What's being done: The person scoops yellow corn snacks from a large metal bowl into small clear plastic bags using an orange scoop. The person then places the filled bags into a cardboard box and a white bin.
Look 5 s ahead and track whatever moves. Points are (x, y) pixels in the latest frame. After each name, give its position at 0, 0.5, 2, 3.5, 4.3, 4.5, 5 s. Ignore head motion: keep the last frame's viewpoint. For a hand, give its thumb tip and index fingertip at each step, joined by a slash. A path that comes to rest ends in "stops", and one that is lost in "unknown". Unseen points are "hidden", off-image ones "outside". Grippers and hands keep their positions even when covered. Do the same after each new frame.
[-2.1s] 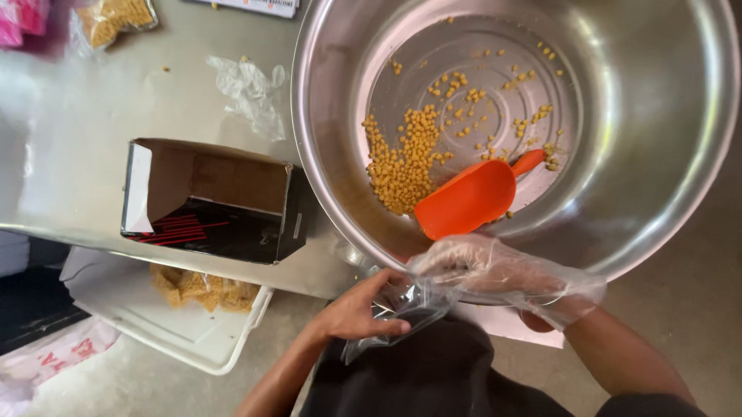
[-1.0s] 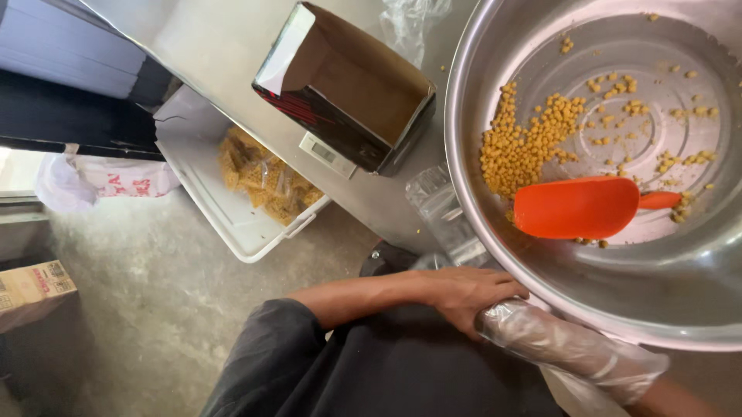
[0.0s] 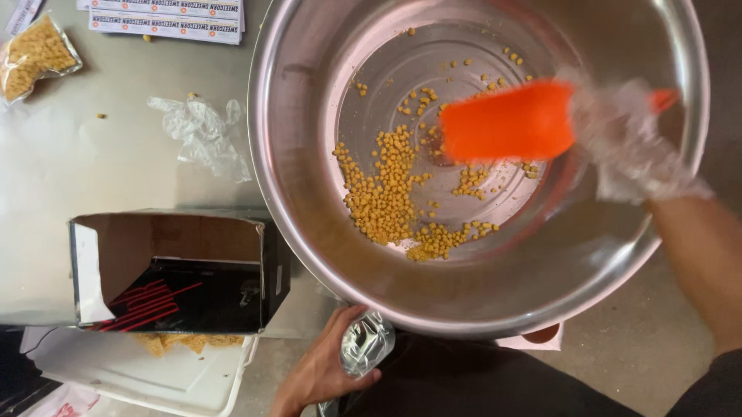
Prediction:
orange plastic scoop: (516, 120) (424, 153) (569, 115) (425, 227) (592, 197) (595, 212) (610, 191)
small clear plastic zip bag: (365, 344) (371, 348) (368, 346) (368, 350) (430, 220) (431, 215) (417, 192)
left hand: (377, 377)/(364, 305) (376, 383)/(368, 304) (375, 382)/(370, 304) (372, 387)/(368, 307) (447, 238)/(438, 173) (449, 236)/(437, 173) (431, 214)/(415, 152)
right hand: (569, 101)/(567, 83) (446, 112)/(415, 85) (600, 104)/(613, 81) (453, 206)/(453, 191) (719, 196)/(714, 145) (680, 209)/(689, 149) (708, 172)/(722, 137)

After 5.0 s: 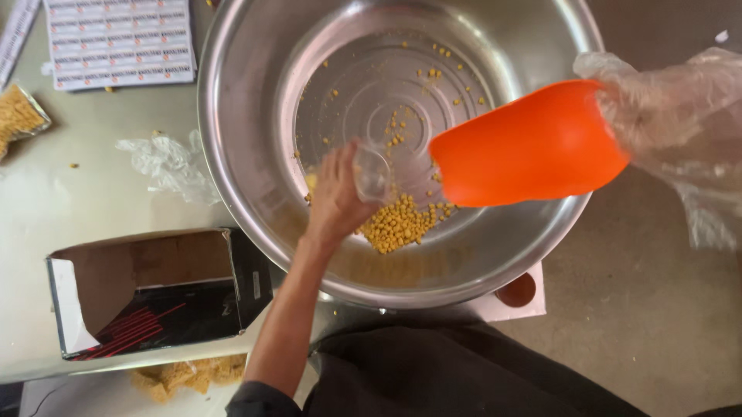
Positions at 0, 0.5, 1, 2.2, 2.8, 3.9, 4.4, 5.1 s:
orange plastic scoop: (536, 145) (411, 208) (427, 176) (480, 80) (323, 141) (526, 142) (517, 149) (428, 202)
small clear plastic zip bag: (365, 176) (321, 162) (311, 161) (333, 190) (278, 329) (401, 194) (405, 192) (295, 199)
left hand: (384, 196)/(354, 139) (341, 166)/(299, 134) (338, 184)/(287, 123) (372, 200)/(304, 157) (323, 351)/(257, 295) (420, 217)/(394, 155) (418, 209)/(393, 155) (329, 203)/(262, 168)
right hand: (599, 106)/(601, 74) (437, 180)/(426, 159) (463, 146)/(456, 136) (520, 46)/(511, 10) (328, 120)/(304, 103) (611, 102)/(609, 77) (645, 96)/(649, 71) (450, 168)/(456, 163)

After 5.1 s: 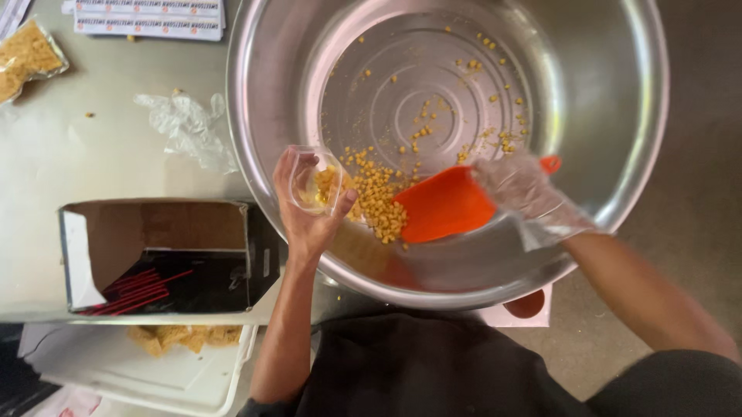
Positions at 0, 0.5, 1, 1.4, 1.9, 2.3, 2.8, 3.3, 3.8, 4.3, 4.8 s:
orange plastic scoop: (450, 203) (393, 124) (421, 210) (542, 164) (565, 174) (557, 181) (543, 173) (442, 196) (375, 117) (461, 125) (385, 203)
small clear plastic zip bag: (320, 185) (293, 254) (306, 275) (377, 202) (417, 191) (424, 189) (345, 199) (292, 222) (262, 235) (259, 276) (255, 283)
left hand: (355, 194)/(290, 148) (320, 297)/(269, 203) (338, 320)/(289, 222) (405, 224)/(373, 156) (433, 218)/(414, 151) (433, 215)/(417, 150) (353, 196)/(316, 150) (284, 257)/(267, 169) (221, 291)/(217, 189) (252, 328)/(244, 232) (263, 333)/(246, 229)
right hand: (478, 170)/(486, 166) (404, 85)/(381, 71) (434, 173)/(433, 166) (597, 127)/(588, 120) (571, 137)/(579, 103) (559, 148)/(563, 119) (602, 151)/(607, 148) (470, 160)/(477, 157) (405, 87)/(385, 63) (493, 93)/(484, 88) (423, 188)/(421, 186)

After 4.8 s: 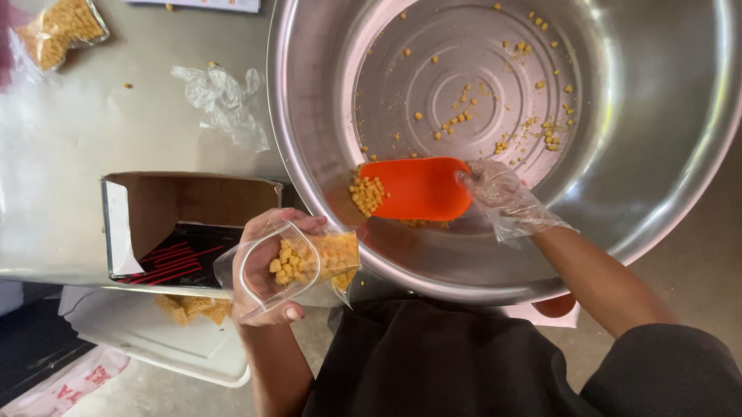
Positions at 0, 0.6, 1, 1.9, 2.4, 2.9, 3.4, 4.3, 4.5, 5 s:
orange plastic scoop: (417, 190) (625, 145) (605, 158) (407, 88) (462, 174) (477, 194) (470, 185) (615, 143) (617, 127) (487, 193)
small clear plastic zip bag: (296, 264) (416, 183) (435, 172) (312, 203) (321, 223) (348, 228) (337, 212) (456, 164) (444, 162) (345, 150)
left hand: (302, 315)/(287, 209) (434, 206)/(414, 134) (451, 195)/(433, 124) (352, 219)/(264, 165) (360, 241)/(285, 183) (389, 252)/(320, 184) (380, 240)/(312, 163) (468, 198)/(455, 127) (458, 182)/(428, 117) (377, 167)/(316, 114)
right hand: (459, 176)/(456, 174) (726, 110)/(713, 84) (721, 149)/outside (434, 44)/(426, 27) (462, 124)/(446, 123) (506, 160)/(504, 155) (510, 162)/(506, 153) (699, 121)/(706, 104) (741, 109)/outside (537, 165)/(542, 163)

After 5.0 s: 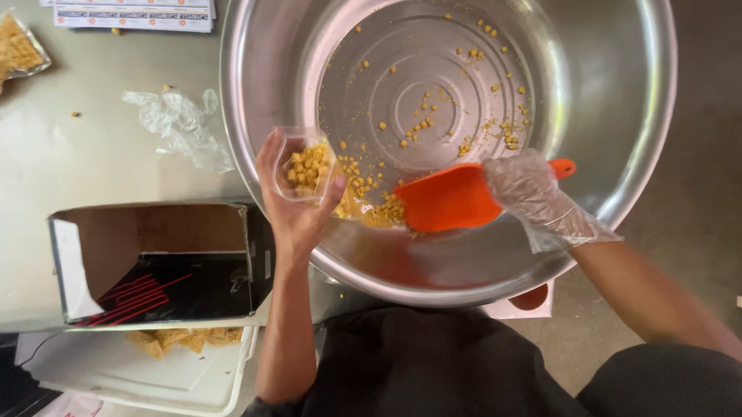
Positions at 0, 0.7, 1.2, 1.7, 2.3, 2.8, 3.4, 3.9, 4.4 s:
orange plastic scoop: (454, 197) (480, 60) (546, 89) (519, 31) (424, 3) (418, 158) (413, 173) (556, 106) (508, 106)
small clear plastic zip bag: (307, 168) (312, 217) (315, 228) (314, 256) (281, 245) (271, 260) (292, 276) (295, 298) (282, 312)
left hand: (341, 183)/(275, 134) (343, 247)/(275, 170) (345, 259)/(280, 183) (304, 318)/(274, 201) (265, 309)/(229, 197) (260, 313)/(227, 214) (285, 329)/(250, 228) (292, 351)/(268, 245) (283, 375)/(281, 259)
right hand: (498, 166)/(503, 164) (530, 47)/(545, 14) (544, 127)/(592, 96) (511, 77)/(571, 27) (443, 57)/outside (463, 164)/(450, 126) (453, 181)/(456, 144) (532, 136)/(590, 128) (509, 158)/(553, 115)

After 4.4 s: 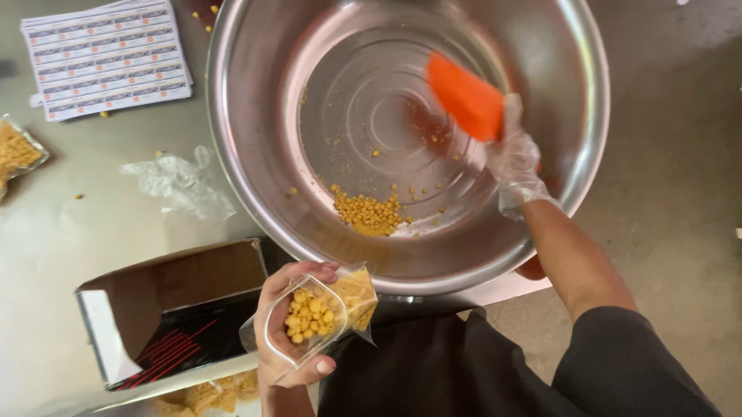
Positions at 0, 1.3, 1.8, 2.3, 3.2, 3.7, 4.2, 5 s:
orange plastic scoop: (468, 98) (389, 224) (481, 167) (547, 142) (479, 200) (413, 168) (389, 198) (537, 139)
small clear plastic zip bag: (315, 313) (301, 329) (336, 229) (403, 215) (305, 198) (233, 235) (266, 238) (384, 195)
left hand: (330, 366)/(303, 268) (323, 376)/(295, 276) (371, 259)/(319, 183) (427, 226)/(399, 157) (340, 221)/(273, 152) (277, 263)/(188, 197) (308, 256)/(233, 197) (408, 214)/(356, 160)
right hand: (481, 143)/(508, 97) (428, 236)/(414, 209) (559, 169)/(557, 153) (691, 97)/(688, 83) (524, 182)/(531, 180) (451, 161)/(455, 151) (432, 188)/(431, 185) (646, 138)/(649, 131)

